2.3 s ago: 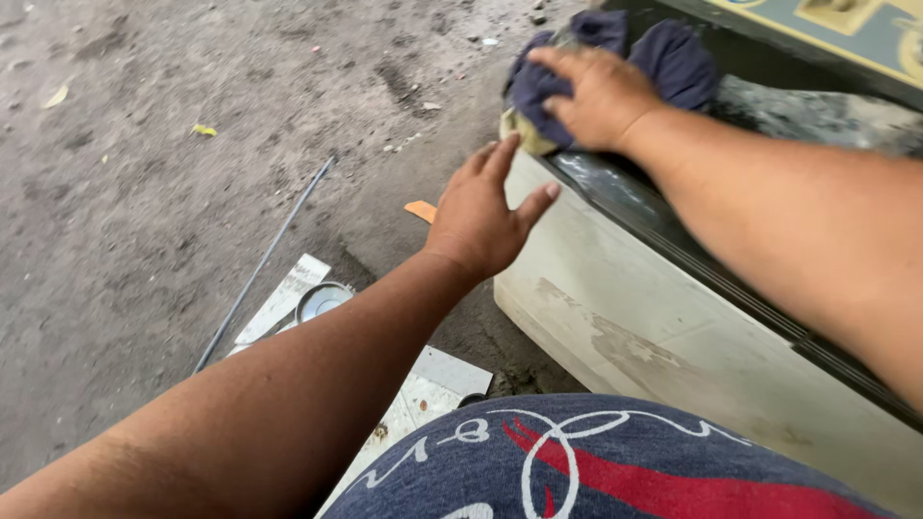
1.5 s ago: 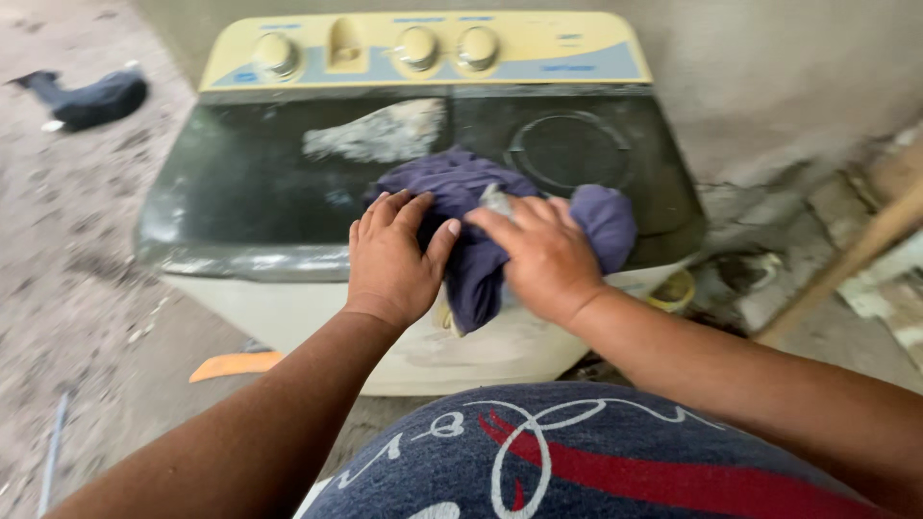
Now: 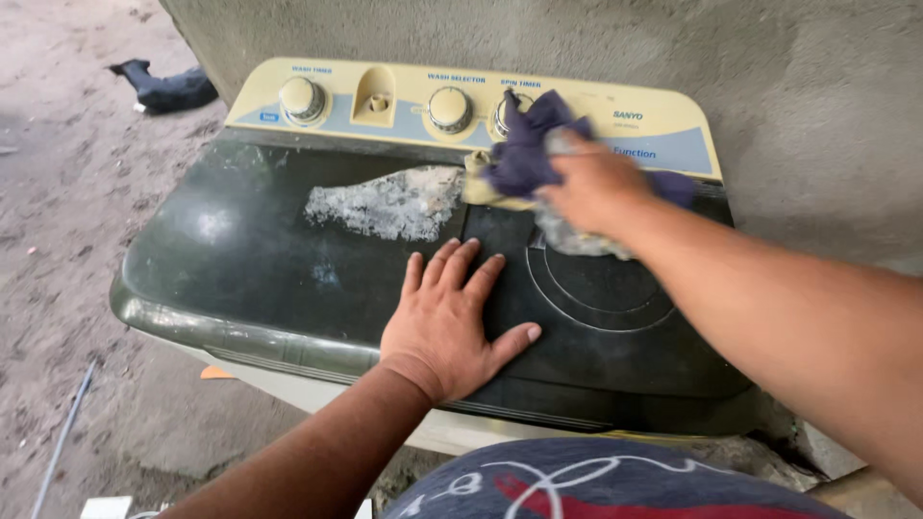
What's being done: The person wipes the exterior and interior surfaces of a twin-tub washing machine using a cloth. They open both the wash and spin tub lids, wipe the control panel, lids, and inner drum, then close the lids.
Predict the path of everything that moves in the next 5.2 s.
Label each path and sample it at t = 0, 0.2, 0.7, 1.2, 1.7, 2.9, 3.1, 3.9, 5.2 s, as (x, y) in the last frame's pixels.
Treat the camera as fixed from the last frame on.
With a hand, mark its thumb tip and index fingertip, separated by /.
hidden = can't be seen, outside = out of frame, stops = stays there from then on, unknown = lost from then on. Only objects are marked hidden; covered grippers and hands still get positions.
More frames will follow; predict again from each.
purple and grey cloth bundle: (565, 170) (729, 174) (568, 160) (452, 173) (363, 262) (461, 172) (596, 170) (336, 298) (614, 352)
left hand: (537, 330)/(492, 252) (529, 316)/(486, 255) (528, 321)/(488, 261) (494, 285)/(429, 224) (362, 275)/(308, 228) (381, 324)/(373, 307) (381, 322)/(372, 315) (282, 259)/(259, 249) (595, 344)/(593, 342)
right hand: (551, 198)/(563, 173) (725, 175)/(743, 165) (550, 180)/(546, 102) (455, 143)/(456, 71) (371, 256)/(328, 226) (497, 201)/(486, 157) (641, 218)/(656, 178) (325, 364)/(311, 326) (603, 378)/(650, 377)

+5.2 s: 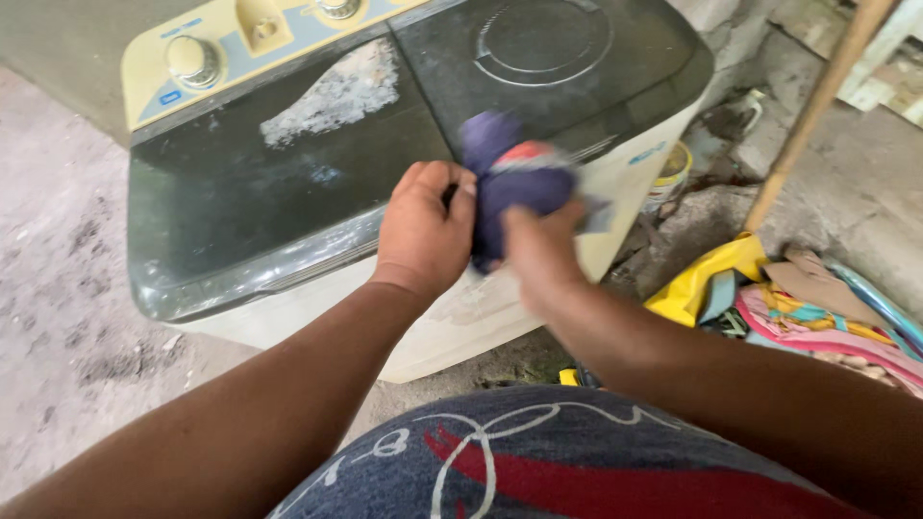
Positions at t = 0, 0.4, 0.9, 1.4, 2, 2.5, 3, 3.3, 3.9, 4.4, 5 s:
purple and grey cloth bundle: (516, 187) (546, 112) (398, 208) (305, 236) (192, 244) (227, 237) (267, 214) (279, 217) (312, 209) (397, 245) (426, 186)
dark wash tub lid with worn patch: (281, 180) (281, 180) (281, 180) (271, 179) (130, 223) (82, 207) (86, 219) (90, 205) (286, 230) stops
left hand: (468, 187)/(468, 186) (421, 216)/(429, 226) (318, 255)/(348, 273) (243, 254)/(288, 274) (95, 260)/(128, 245) (114, 246)/(122, 238) (145, 248)/(164, 247) (169, 251)/(166, 246) (253, 270)/(276, 274) (330, 237)/(350, 250) (383, 223)/(389, 238)
right hand: (512, 218)/(564, 193) (528, 144)/(588, 39) (407, 238)/(402, 155) (319, 248)/(301, 173) (211, 264)/(199, 165) (246, 259)/(245, 178) (286, 234)/(295, 157) (285, 234)/(294, 176) (337, 219)/(329, 143) (409, 298)/(385, 221) (445, 210)/(441, 137)

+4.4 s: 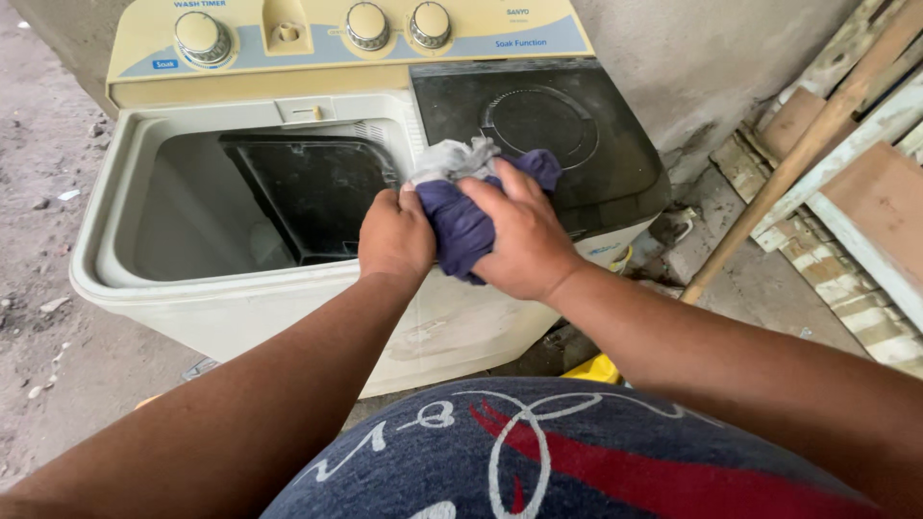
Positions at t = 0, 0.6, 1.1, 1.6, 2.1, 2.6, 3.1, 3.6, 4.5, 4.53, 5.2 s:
purple and grey cloth bundle: (473, 202) (497, 164) (496, 154) (438, 119) (572, 100) (674, 207) (691, 149) (664, 52) (621, 112) (622, 112) (452, 157)
dark spin tub lid with ring: (541, 144) (541, 144) (541, 144) (541, 144) (572, 144) (591, 120) outside outside outside stops
left hand: (412, 182)/(414, 203) (452, 186)/(441, 205) (484, 215)/(427, 206) (494, 202)/(442, 220) (469, 163)/(452, 199) (490, 120)/(493, 155) (473, 28)/(466, 15) (444, 63)/(418, 29) (447, 107)/(425, 68) (445, 108)/(425, 69) (468, 196)/(427, 182)
right hand: (471, 251)/(468, 180) (509, 187)/(519, 128) (484, 182)/(507, 126) (465, 113)/(440, 70) (613, 116)/(624, 83) (700, 257)/(710, 248) (624, 145)/(632, 126) (613, 45)/(631, 34) (568, 146)/(558, 128) (573, 141)/(564, 123) (464, 157)/(466, 133)

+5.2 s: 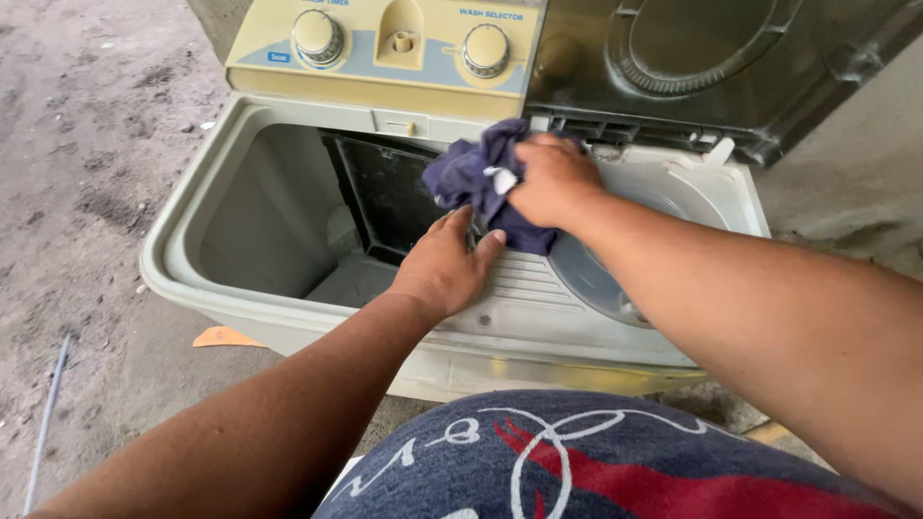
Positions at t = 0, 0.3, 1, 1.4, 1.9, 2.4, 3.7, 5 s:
purple and grey cloth bundle: (498, 180) (684, 190) (694, 208) (721, 307) (695, 280) (721, 148) (683, 166) (741, 223)
dark spin tub lid with ring: (699, 50) (699, 50) (699, 50) (699, 50) (699, 50) (768, 44) outside outside
left hand: (499, 233)/(462, 206) (534, 253)/(499, 201) (554, 262)/(528, 211) (557, 258)/(537, 206) (535, 172)/(498, 149) (528, 162)/(508, 112) (538, 76)/(517, 110) (555, 75)/(528, 112)
right hand: (510, 184)/(519, 157) (686, 191)/(714, 171) (684, 204)/(685, 183) (696, 297)/(706, 303) (691, 224)/(679, 231) (757, 67)/(746, 78) (656, 181)/(653, 158) (697, 176)/(729, 139)

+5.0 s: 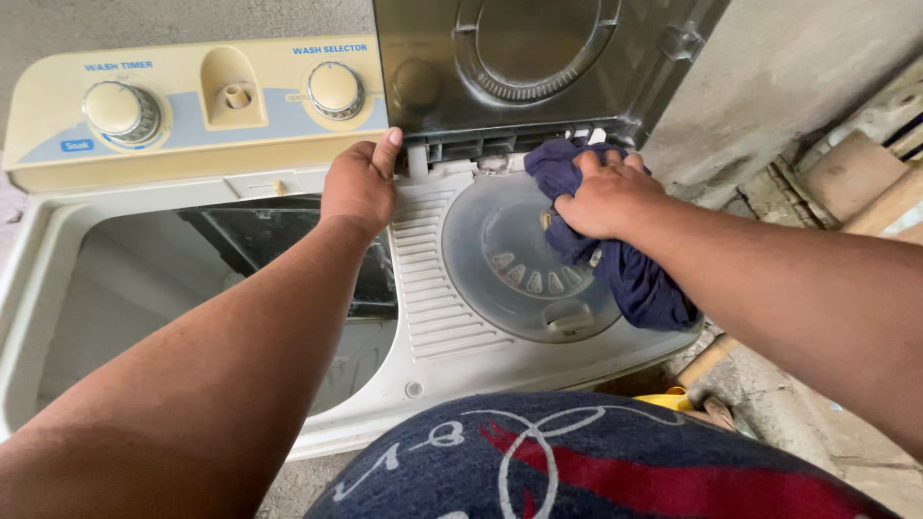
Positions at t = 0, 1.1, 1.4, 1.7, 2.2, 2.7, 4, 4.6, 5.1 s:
purple and grey cloth bundle: (609, 234) (609, 300) (535, 317) (534, 229) (436, 289) (460, 284) (713, 281) (679, 309) (593, 346)
dark spin tub lid with ring: (537, 46) (531, 70) (526, 70) (553, 73) (545, 76) (545, 76) (526, 83) (508, 52) (509, 107)
left hand: (397, 131)/(386, 167) (400, 127)/(390, 163) (407, 128)/(394, 161) (422, 138)/(404, 168) (412, 146)/(395, 187) (411, 149)/(384, 190) (414, 135)/(401, 173) (396, 145)/(396, 148) (402, 150)/(400, 156)
right hand: (560, 198)/(582, 156) (567, 324)/(605, 263) (518, 337)/(503, 295) (497, 213)/(552, 171) (410, 281)/(406, 245) (398, 263)/(407, 237) (699, 303)/(725, 296) (651, 296)/(682, 300) (581, 325)/(589, 296)

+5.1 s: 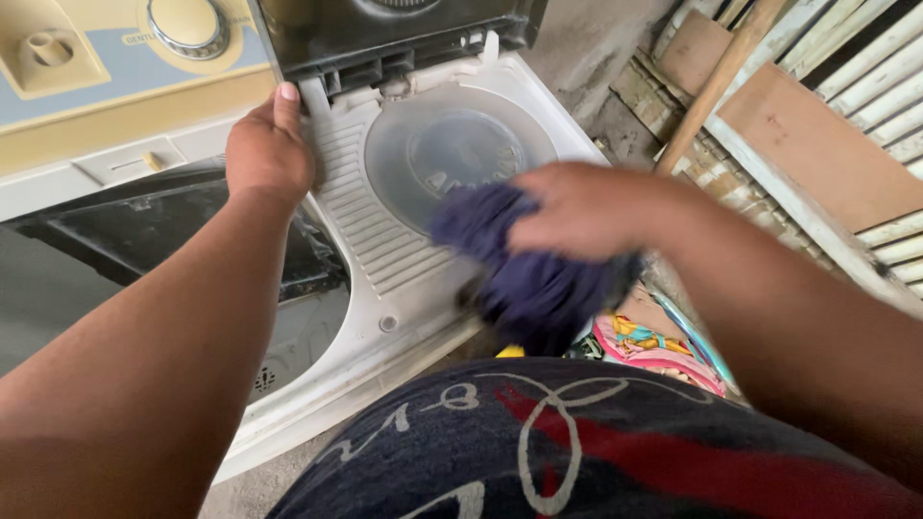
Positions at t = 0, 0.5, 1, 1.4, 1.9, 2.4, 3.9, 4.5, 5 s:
purple and grey cloth bundle: (537, 262) (554, 258) (464, 198) (557, 142) (558, 153) (529, 170) (436, 156) (458, 165) (462, 168)
dark spin tub lid with ring: (401, 22) outside outside outside outside outside outside stops
left hand: (287, 88)/(288, 98) (297, 80)/(298, 95) (293, 85)/(296, 100) (294, 89)/(292, 99) (287, 86)/(282, 97) (284, 86)/(278, 98) (276, 94)/(275, 111) (269, 96)/(270, 111) (270, 98)/(272, 110)
right hand: (522, 243)/(523, 215) (518, 243)/(542, 242) (486, 119)/(472, 133) (498, 150)/(528, 114) (489, 89)/(528, 73) (463, 106)/(462, 104) (407, 168)/(390, 101) (370, 144)/(408, 95) (409, 156)/(403, 140)

